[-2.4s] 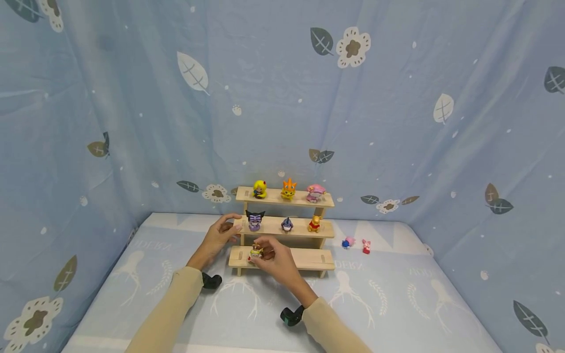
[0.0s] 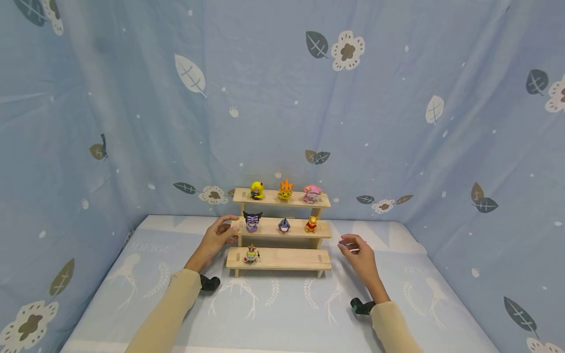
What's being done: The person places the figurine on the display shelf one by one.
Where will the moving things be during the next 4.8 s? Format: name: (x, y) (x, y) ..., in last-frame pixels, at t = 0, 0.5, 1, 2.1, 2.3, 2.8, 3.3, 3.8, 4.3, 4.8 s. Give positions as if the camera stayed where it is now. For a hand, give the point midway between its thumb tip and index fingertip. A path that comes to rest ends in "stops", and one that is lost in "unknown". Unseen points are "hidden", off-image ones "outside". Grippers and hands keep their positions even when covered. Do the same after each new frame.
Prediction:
right hand: (337, 242) (342, 242) (342, 238) (344, 239) (346, 240) (349, 241) (352, 239) (353, 239) (349, 240) (339, 241)

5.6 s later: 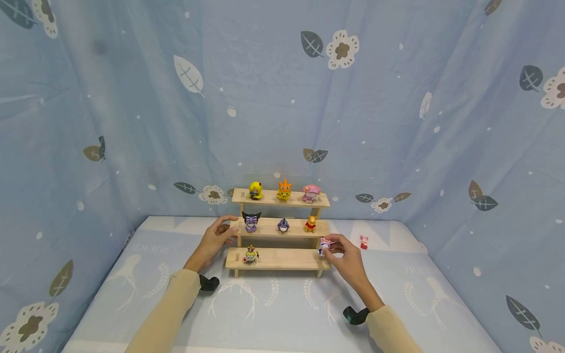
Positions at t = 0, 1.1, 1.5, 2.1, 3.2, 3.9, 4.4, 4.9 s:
pink and blue figurine: (324, 246) (293, 255) (289, 256) stops
right hand: (322, 245) (291, 252) (286, 254) (281, 253) (315, 247) (349, 239) (358, 238) (365, 236)

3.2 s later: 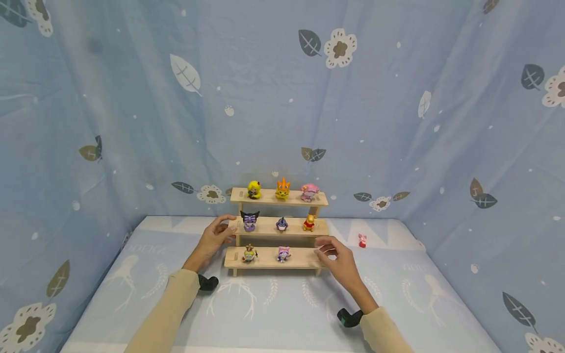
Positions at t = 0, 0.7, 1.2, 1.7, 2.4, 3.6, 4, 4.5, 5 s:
pink and red figurine: (362, 240) (362, 240) (362, 240) (362, 240) (362, 241) (362, 235) (360, 232) (358, 235) (350, 238)
right hand: (313, 246) (348, 238) (357, 237) (364, 234) (364, 236) (357, 236) (356, 232) (353, 235) (346, 238)

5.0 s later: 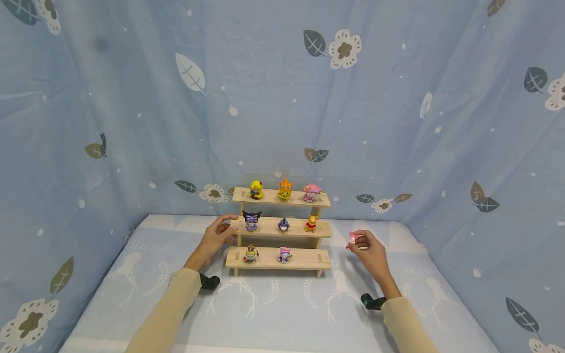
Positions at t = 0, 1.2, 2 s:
pink and red figurine: (352, 240) (337, 249) (321, 254)
right hand: (348, 240) (332, 248) (317, 251)

